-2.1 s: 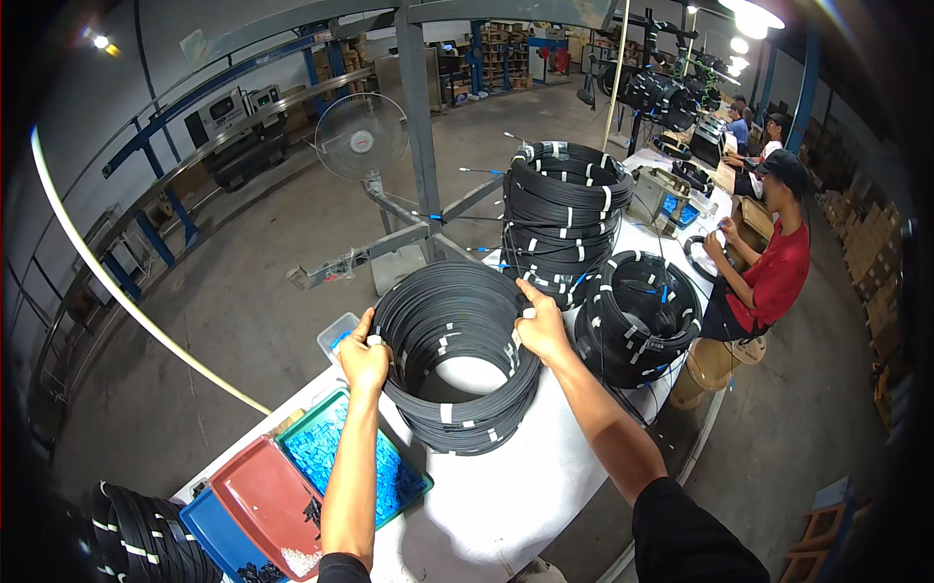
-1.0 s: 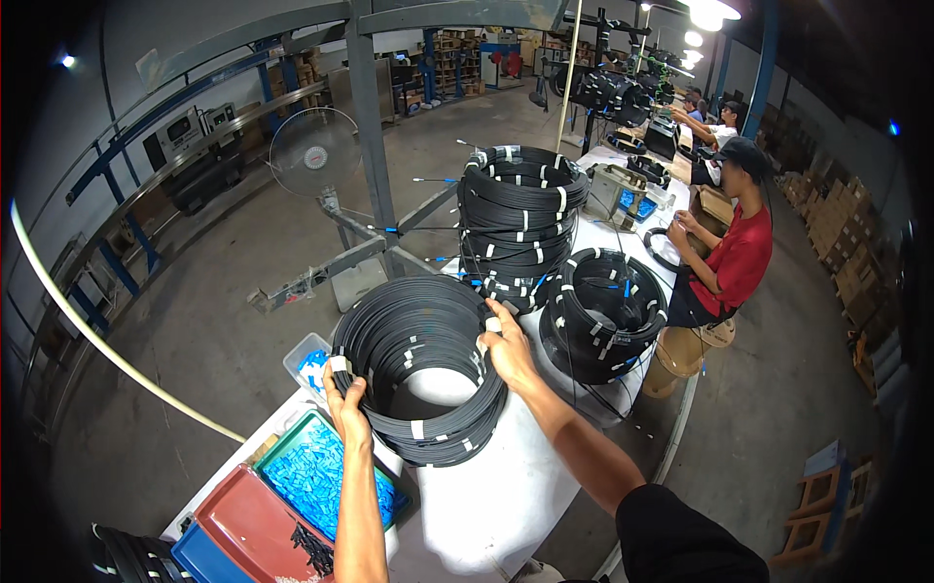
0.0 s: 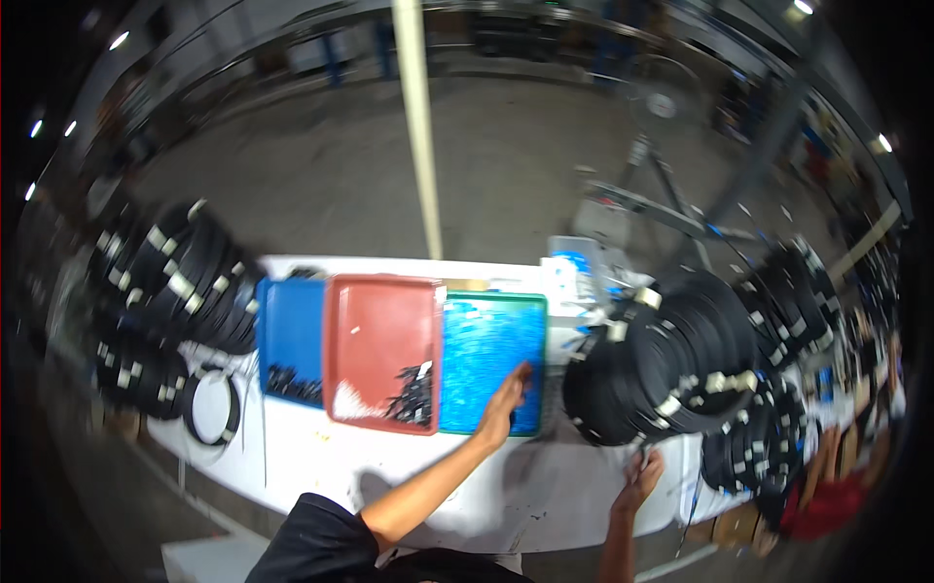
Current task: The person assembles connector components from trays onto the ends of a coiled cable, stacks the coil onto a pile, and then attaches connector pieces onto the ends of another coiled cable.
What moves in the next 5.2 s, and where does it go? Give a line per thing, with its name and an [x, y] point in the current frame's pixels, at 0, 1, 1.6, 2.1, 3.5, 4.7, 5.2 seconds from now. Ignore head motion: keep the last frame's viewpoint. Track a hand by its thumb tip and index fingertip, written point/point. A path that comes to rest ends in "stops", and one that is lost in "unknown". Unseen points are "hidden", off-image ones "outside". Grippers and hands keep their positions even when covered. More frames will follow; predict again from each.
taped black cable coil: [213, 407] [213, 407] [217, 420] [231, 456] [373, 491] stops
left hand: [511, 383]/[519, 367] [245, 437]/[233, 458] [239, 449]/[217, 458] [237, 495]/[214, 488] [330, 490]/[318, 462] [315, 450]/[317, 444] [331, 449]/[337, 444]
right hand: [650, 460]/[651, 450] [214, 402]/[212, 388] [219, 378]/[207, 371] [234, 415]/[219, 400] [428, 493]/[433, 468] [412, 430]/[413, 428] [398, 428]/[399, 427]

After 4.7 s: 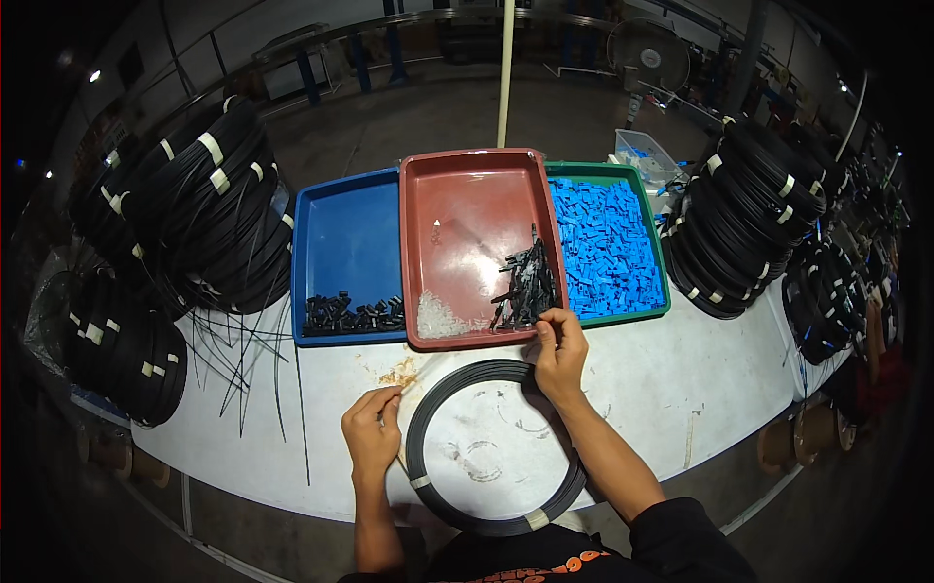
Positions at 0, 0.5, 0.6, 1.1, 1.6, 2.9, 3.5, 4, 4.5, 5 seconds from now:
taped black cable coil: [496, 447] [494, 448] [495, 447] [496, 448] [481, 450] [463, 433] [467, 433] [470, 432] [477, 442] [504, 446]
small black connector boot: hidden hidden hidden hidden hidden hidden hidden hidden [350, 302] [422, 303]
left hand: [390, 400]/[394, 390] [413, 397]/[420, 389] [414, 396]/[421, 388] [438, 430]/[419, 387] [432, 414]/[409, 381] [334, 307]/[333, 301] [330, 296]/[330, 292] [348, 304]/[352, 296] [360, 311]/[359, 301] [419, 304]/[418, 297]
right hand: [542, 322]/[542, 320] [515, 334]/[516, 331] [516, 334]/[516, 330] [516, 323]/[517, 322] [443, 315]/[445, 309] [453, 358]/[429, 344] [447, 359]/[422, 344] [442, 357]/[429, 346] [442, 359]/[431, 347] [464, 342]/[462, 334]

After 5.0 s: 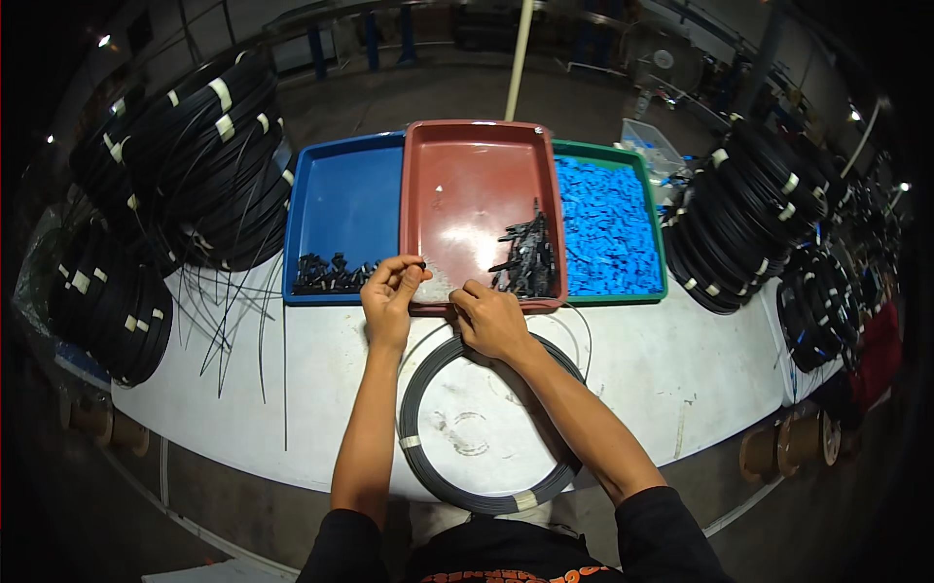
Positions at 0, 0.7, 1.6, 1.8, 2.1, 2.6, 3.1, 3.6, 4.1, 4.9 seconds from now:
taped black cable coil: [493, 421] [507, 420] [504, 419] [503, 418] [501, 422] [486, 413] [481, 407] [485, 408] [493, 412] [505, 419]
small black connector boot: [420, 265] [470, 299] [485, 307] [456, 293] [333, 266] hidden hidden hidden hidden hidden
small black connector boot: hidden hidden hidden hidden hidden hidden hidden hidden [369, 251] [491, 295]
left hand: [416, 266]/[416, 260] [478, 304]/[477, 292] [495, 310]/[494, 302] [463, 300]/[462, 289] [334, 280]/[331, 269] [346, 265]/[357, 252] [390, 264]/[395, 255] [360, 253]/[379, 251] [367, 256]/[371, 253] [491, 295]/[493, 285]
right hand: [459, 311]/[457, 303] [537, 306]/[536, 300] [541, 319]/[536, 311] [528, 309]/[526, 303] [443, 305]/[448, 301] [411, 346]/[409, 337] [409, 356]/[406, 346] [409, 356]/[406, 348] [410, 352]/[406, 342] [540, 295]/[541, 296]

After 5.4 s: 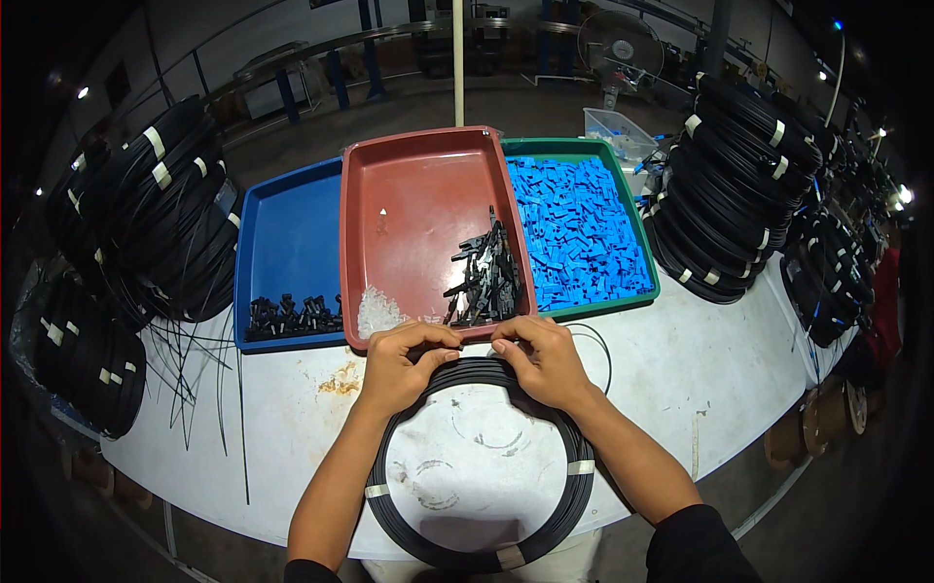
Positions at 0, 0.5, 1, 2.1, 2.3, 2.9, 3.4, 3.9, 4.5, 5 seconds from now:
small black connector boot: [452, 347] [458, 349] [460, 355] [469, 371] hidden hidden hidden hidden hidden hidden
black connector body: hidden hidden hidden hidden hidden hidden hidden [443, 314] [448, 301] [456, 335]
left hand: [451, 351]/[452, 340] [460, 356]/[458, 342] [462, 363]/[459, 351] [461, 370]/[462, 363] [457, 326]/[455, 302] [491, 245]/[476, 221] [445, 260]/[450, 249] [435, 321]/[437, 303] [447, 305]/[454, 290] [450, 344]/[460, 326]
right hand: [498, 344]/[499, 340] [498, 349]/[500, 346] [493, 356]/[495, 350] [486, 378]/[476, 363] [486, 373]/[476, 359] [485, 375]/[478, 365] [489, 374]/[482, 365] [491, 377]/[484, 368] [491, 376]/[486, 367] [486, 370]/[480, 360]

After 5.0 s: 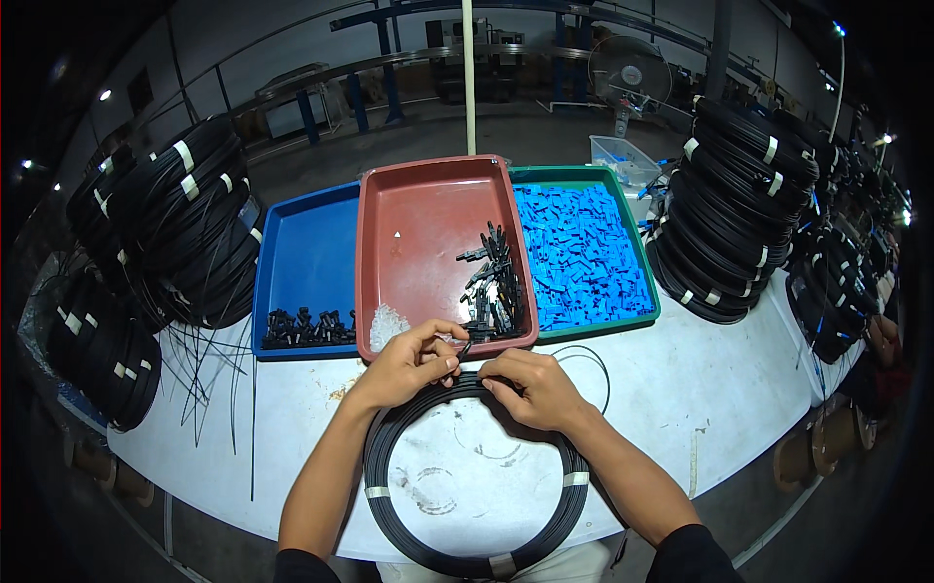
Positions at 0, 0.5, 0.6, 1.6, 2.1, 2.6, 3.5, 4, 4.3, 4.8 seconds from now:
black connector body: [461, 351] [472, 385] [472, 380] [472, 379] [471, 383] [467, 381] [456, 385] stops
left hand: [455, 359]/[465, 343] [465, 386]/[475, 374] [465, 389]/[473, 377] [464, 387]/[472, 361] [463, 388]/[474, 368] [461, 389]/[462, 370] [464, 394]/[450, 359] [465, 395]/[452, 364] [466, 392]/[451, 369] [467, 394]/[450, 375]

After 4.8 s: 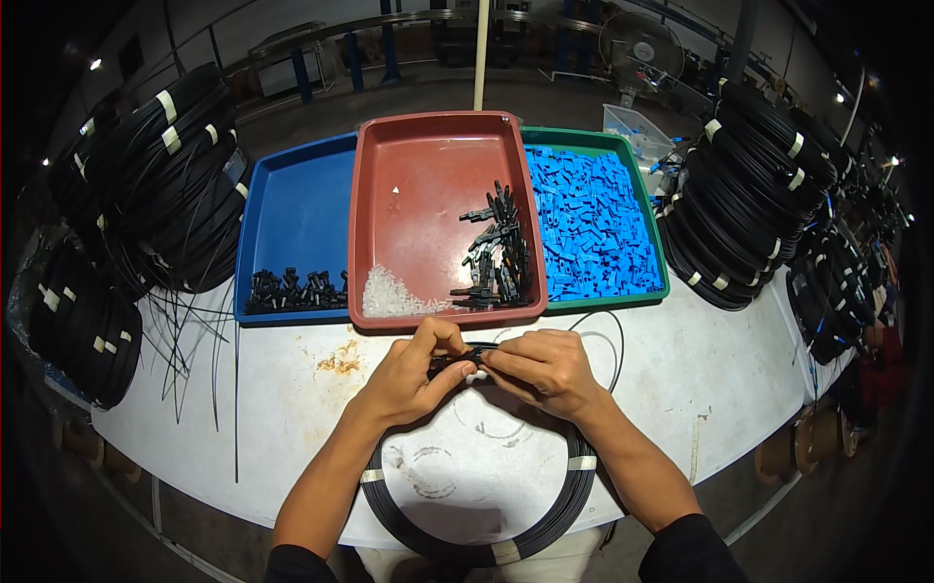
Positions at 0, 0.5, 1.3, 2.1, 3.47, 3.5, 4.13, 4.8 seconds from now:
black connector body: [460, 359] [460, 358] [472, 357] [465, 358] [488, 366] stops
left hand: [470, 367]/[454, 346] [471, 366]/[452, 345] [473, 365]/[473, 342] [476, 366]/[476, 351] [478, 379]/[480, 371] [478, 381]/[480, 374] [479, 374]/[479, 362] [476, 385]/[487, 372]
right hand: [492, 373]/[491, 361] [491, 373]/[492, 360] [491, 367]/[494, 353] [514, 371]/[500, 355] [499, 383]/[504, 371] [498, 383]/[503, 370] [504, 374]/[506, 369] [499, 384]/[500, 370]

